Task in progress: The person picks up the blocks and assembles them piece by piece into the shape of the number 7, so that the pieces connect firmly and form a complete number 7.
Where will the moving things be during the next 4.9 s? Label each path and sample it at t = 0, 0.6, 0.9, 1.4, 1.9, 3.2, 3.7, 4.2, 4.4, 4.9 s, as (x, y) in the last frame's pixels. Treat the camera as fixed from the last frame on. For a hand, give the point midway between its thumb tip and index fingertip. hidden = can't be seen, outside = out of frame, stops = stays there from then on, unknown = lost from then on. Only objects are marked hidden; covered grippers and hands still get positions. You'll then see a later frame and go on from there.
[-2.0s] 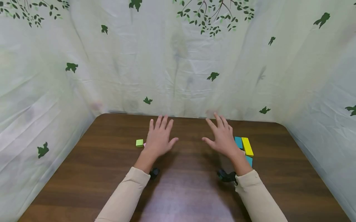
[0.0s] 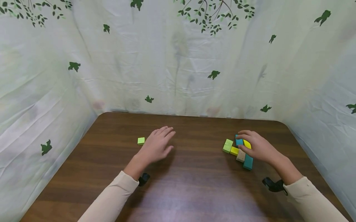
light green rectangular block: (228, 146) (228, 146) (228, 146) (228, 146) (228, 146) (228, 146) (226, 148) (225, 150) (224, 151) (222, 151)
left hand: (169, 139) (178, 141) (187, 142) (210, 148) (218, 149) (221, 151) stops
right hand: (232, 144) (233, 145) (233, 146) (236, 151) (238, 154) (235, 156) (235, 156) unknown

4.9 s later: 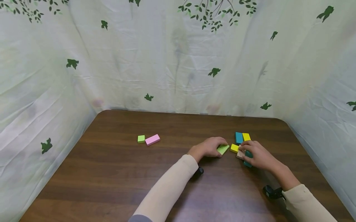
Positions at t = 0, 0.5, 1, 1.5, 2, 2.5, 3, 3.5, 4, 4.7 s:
light green rectangular block: (222, 149) (217, 151) (206, 155) (191, 158) (175, 166) (179, 171) (184, 171) stops
left hand: (220, 150) (214, 152) (203, 155) (188, 159) (172, 166) (176, 171) (181, 172) stops

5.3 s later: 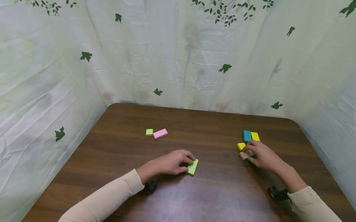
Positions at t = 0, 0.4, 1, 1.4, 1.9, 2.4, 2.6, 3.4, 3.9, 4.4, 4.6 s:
natural wood block: (246, 154) (245, 154) (243, 152) (238, 149) (234, 148) (230, 145) (227, 144) (216, 142) (206, 145) (201, 150) (202, 150)
right hand: (240, 156) (239, 155) (239, 152) (234, 149) (230, 148) (225, 145) (223, 143) (211, 141) (201, 144) (196, 149) (196, 148)

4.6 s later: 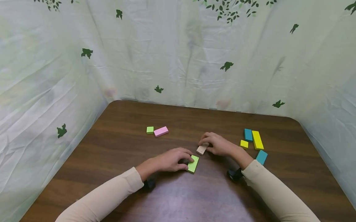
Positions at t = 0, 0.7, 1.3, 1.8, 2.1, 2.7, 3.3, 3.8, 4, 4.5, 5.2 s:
left hand: (185, 165) (187, 165) (189, 167) (189, 165) (190, 159) (193, 161) stops
right hand: (197, 147) (195, 147) (193, 148) (194, 147) (197, 146) (209, 146) (237, 143) (256, 152) (255, 154) (254, 159) (253, 162)

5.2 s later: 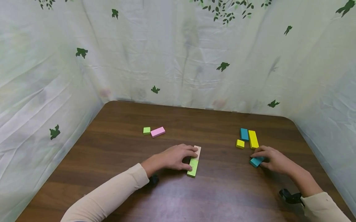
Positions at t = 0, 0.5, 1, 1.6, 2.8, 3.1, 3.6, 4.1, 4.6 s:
teal rectangular block: (257, 161) (257, 158) (251, 149) (234, 138) (202, 140) (201, 141) stops
right hand: (249, 162) (250, 158) (244, 149) (227, 139) (196, 139) (195, 140) stops

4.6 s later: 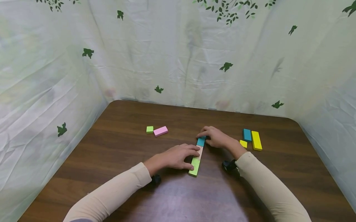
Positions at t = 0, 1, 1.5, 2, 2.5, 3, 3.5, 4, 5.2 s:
left hand: (191, 162) (193, 156) stops
right hand: (196, 138) (195, 138) (195, 138) (195, 139) (200, 137) (235, 131) (243, 135) (242, 136) (252, 142)

